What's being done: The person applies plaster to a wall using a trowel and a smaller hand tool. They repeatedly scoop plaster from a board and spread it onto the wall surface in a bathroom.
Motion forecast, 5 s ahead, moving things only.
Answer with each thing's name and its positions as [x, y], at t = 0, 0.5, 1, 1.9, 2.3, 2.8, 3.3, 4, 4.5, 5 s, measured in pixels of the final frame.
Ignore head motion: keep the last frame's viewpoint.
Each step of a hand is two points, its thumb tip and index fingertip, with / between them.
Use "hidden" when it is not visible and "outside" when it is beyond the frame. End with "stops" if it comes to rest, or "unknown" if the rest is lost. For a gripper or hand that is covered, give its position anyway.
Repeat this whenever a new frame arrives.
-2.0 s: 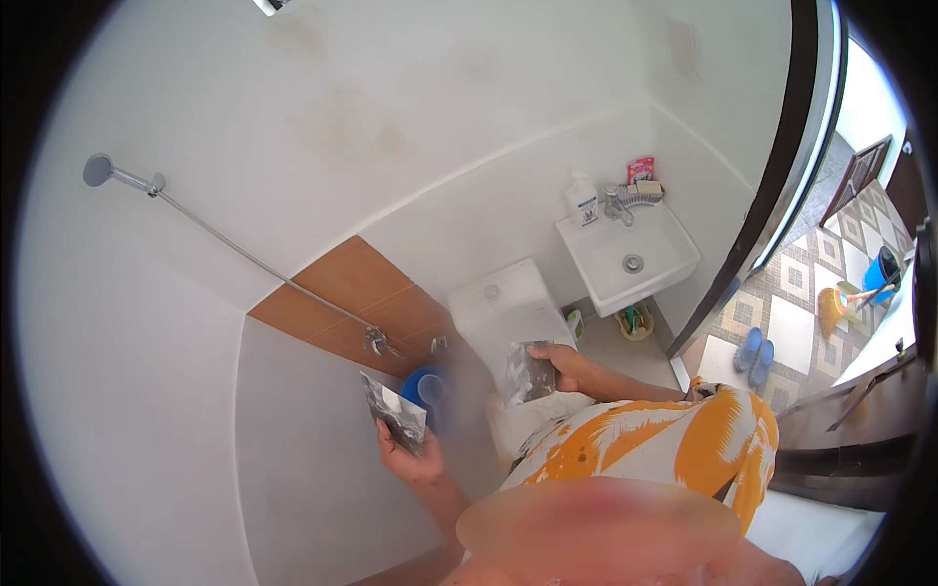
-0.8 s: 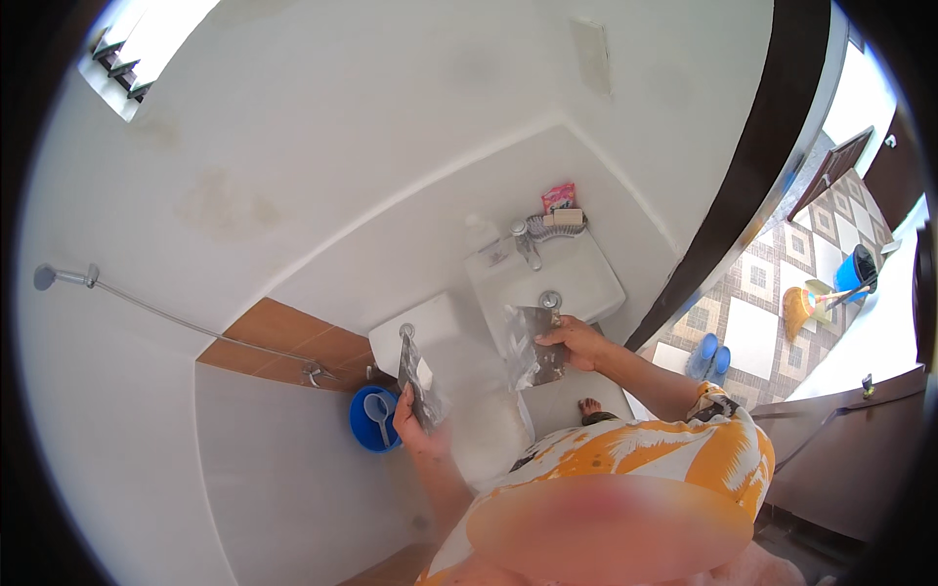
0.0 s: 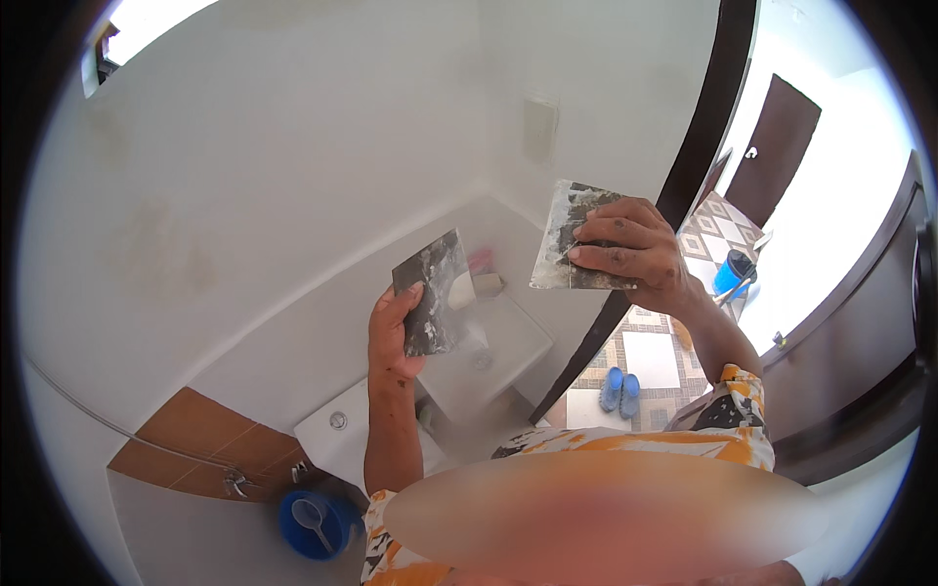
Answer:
rectangular metal plaster scraper: [434, 290] [493, 255] [413, 161] [412, 98] [414, 113] [410, 112] [409, 114] [414, 93] stops
rectangular metal plaster scraper: [583, 237] [566, 239] [616, 176] outside [761, 26] outside [787, 16] [733, 20] [662, 10] [684, 20]
left hand: [414, 284]/[425, 271] [474, 236]/[485, 224] [385, 159]/[388, 147] [389, 88]/[398, 84] [396, 97]/[402, 90] [389, 100]/[392, 85] [387, 104]/[389, 94] stops
right hand: [589, 282]/[579, 256] [595, 273]/[565, 266] [647, 192]/[617, 185] outside [782, 49]/[753, 43] outside [803, 40]/[765, 25] [744, 48]/[714, 36] [682, 31]/[640, 22] [699, 36]/[668, 35]

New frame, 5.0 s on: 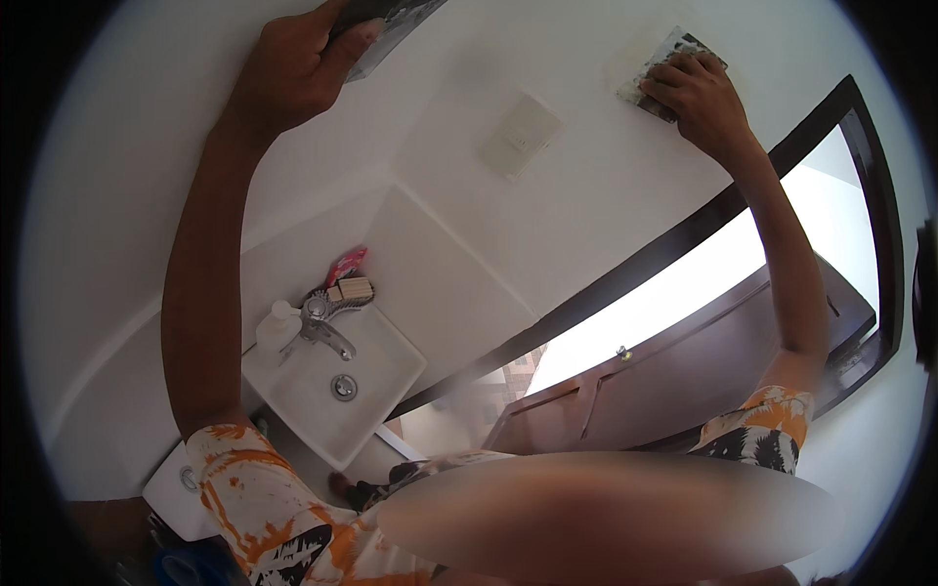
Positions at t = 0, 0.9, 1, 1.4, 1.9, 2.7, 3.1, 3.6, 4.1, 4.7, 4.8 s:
rectangular metal plaster scraper: [390, 25] [408, 8] [403, 12] [406, 15] [407, 16] [384, 17] [319, 62] [314, 350] [358, 496] [365, 562] [359, 557]
rectangular metal plaster scraper: [671, 75] [551, 3] [573, 14] [675, 50] outside [646, 94] [618, 271] [375, 386] [366, 421] [385, 454] [389, 462]
left hand: [368, 25]/[366, 8] [385, 29]/[373, 21] [381, 31]/[369, 25] [381, 33]/[370, 26] [381, 39]/[377, 24] [365, 34]/[356, 27] [301, 48]/[306, 42] [295, 366]/[309, 352] [373, 509]/[354, 482] [377, 564]/[366, 562] [368, 557]/[356, 556]
right hand: [675, 91]/[649, 79] [581, 6]/[561, 3] [603, 20]/[578, 14] [682, 66]/[653, 50] outside [648, 111]/[625, 98] [623, 294]/[629, 271] [389, 406]/[354, 405] [368, 388]/[350, 401] [376, 441]/[362, 444] [381, 448]/[370, 449]

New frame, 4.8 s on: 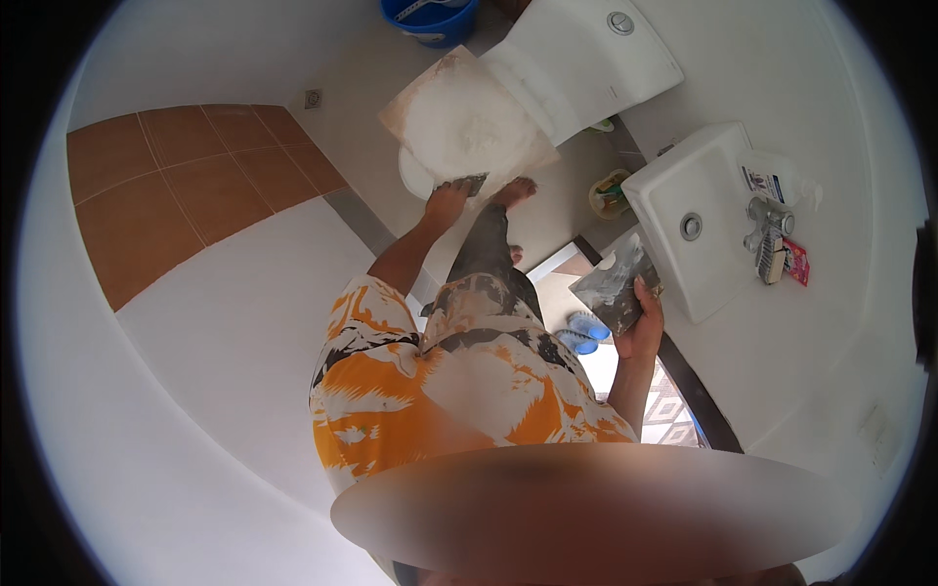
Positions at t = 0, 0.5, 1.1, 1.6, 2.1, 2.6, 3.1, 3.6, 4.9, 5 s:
rectangular metal plaster scraper: [463, 186] [471, 160] [460, 169] [455, 164] [444, 164] [458, 188] [452, 192] [582, 241] [824, 355] [838, 362]
rectangular metal plaster scraper: [617, 283] [615, 300] [617, 293] [615, 285] [614, 274] [595, 280] [606, 274] [591, 236] [808, 431] [801, 450]
left hand: [461, 196]/[464, 184] [477, 168]/[474, 165] [464, 179]/[462, 176] [456, 174]/[459, 174] [441, 166]/[448, 161] [465, 197]/[465, 190] [454, 200]/[461, 195] [571, 246]/[593, 233] [854, 339]/[848, 337] [862, 358]/[855, 357]
right hand: [641, 282]/[636, 265] [635, 297]/[629, 283] [637, 292]/[636, 277] [633, 283]/[633, 270] [627, 280]/[629, 266] [607, 281]/[608, 271] [620, 276]/[622, 262] [612, 235]/[598, 221] [783, 447]/[808, 434] [780, 463]/[806, 445]

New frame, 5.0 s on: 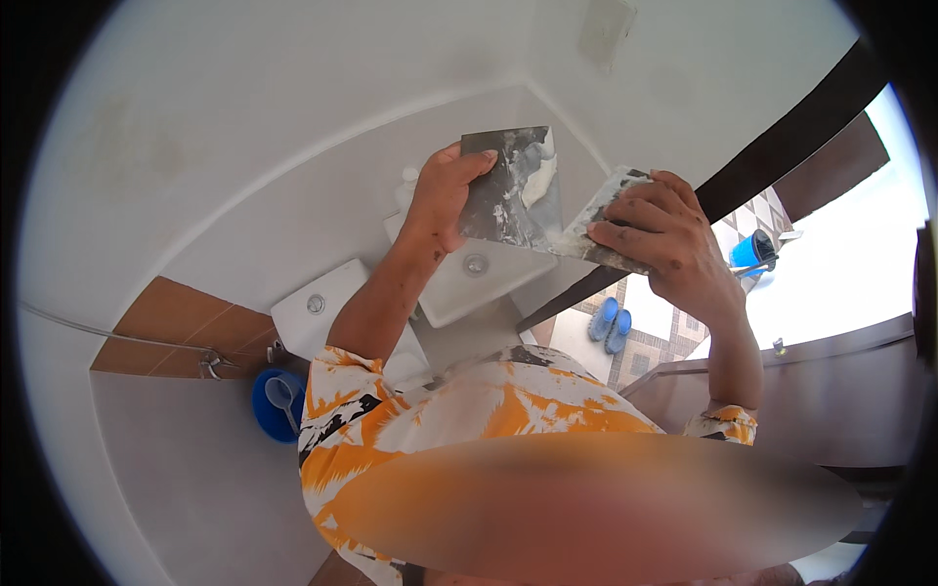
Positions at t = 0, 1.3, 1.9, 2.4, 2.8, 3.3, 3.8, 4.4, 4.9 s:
rectangular metal plaster scraper: [510, 188] [493, 68] [498, 68] stops
rectangular metal plaster scraper: [611, 220] hidden hidden outside outside hidden outside [824, 54] [831, 86]
left hand: [496, 153]/[507, 152] [501, 24]/[518, 25] [500, 26]/[516, 8] stops

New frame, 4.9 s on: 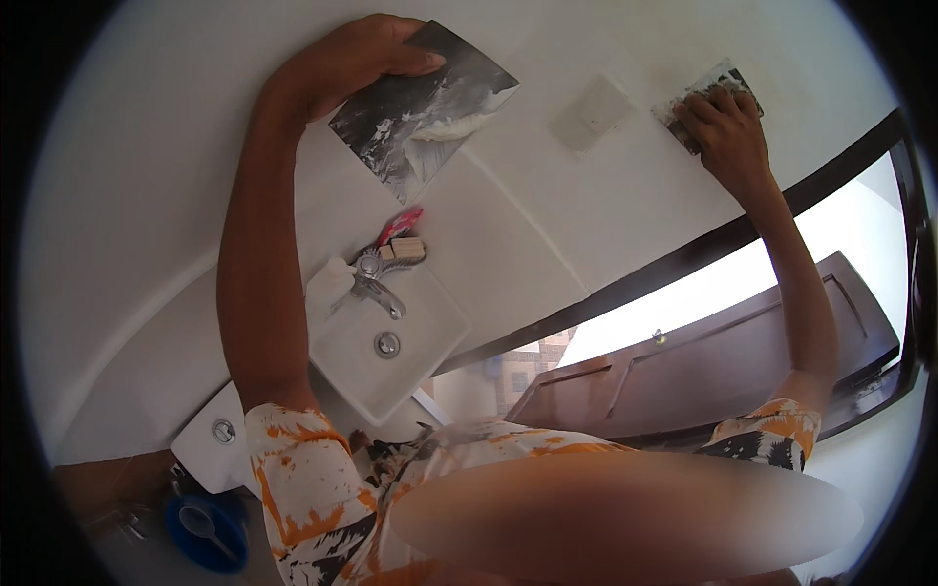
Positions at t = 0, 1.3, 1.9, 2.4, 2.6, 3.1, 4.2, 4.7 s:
rectangular metal plaster scraper: [708, 105] [754, 42] [748, 51] [743, 59] [755, 36] [684, 99] [766, 65] [744, 65]
right hand: [704, 125]/[684, 105] [751, 48]/[738, 29] [743, 4]/outside [758, 75]/[739, 45] [756, 33]/[751, 23] [687, 118]/[662, 92] [776, 85]/[775, 62] [760, 93]/[748, 57]

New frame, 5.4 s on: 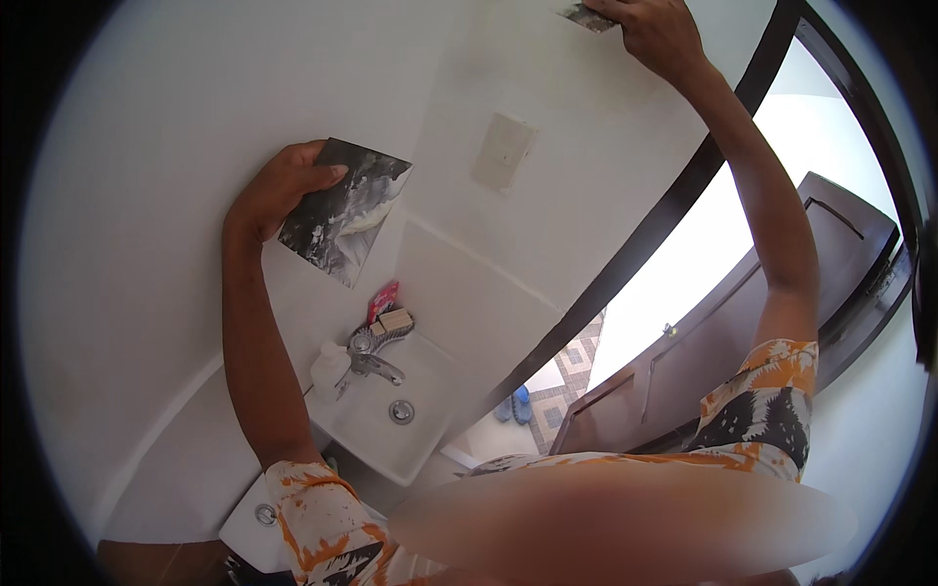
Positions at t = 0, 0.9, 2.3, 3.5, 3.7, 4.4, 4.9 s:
rectangular metal plaster scraper: [344, 208] [344, 208] [340, 211] [504, 393] [447, 424] [480, 454] [382, 408]
rectangular metal plaster scraper: [594, 15] [623, 104] [647, 61] [517, 361] [536, 348] [530, 402] [530, 362]
left hand: [344, 171]/[354, 165] [339, 169]/[353, 157] [336, 168]/[348, 160] [502, 423]/[507, 405] [446, 438]/[437, 423] [455, 442]/[445, 432] [355, 399]/[359, 383]
right hand: [617, 17]/[591, 7] [646, 114]/[613, 99] [655, 80]/[646, 54] [525, 347]/[509, 347] [542, 351]/[527, 336] [549, 405]/[539, 408] [538, 368]/[528, 359]

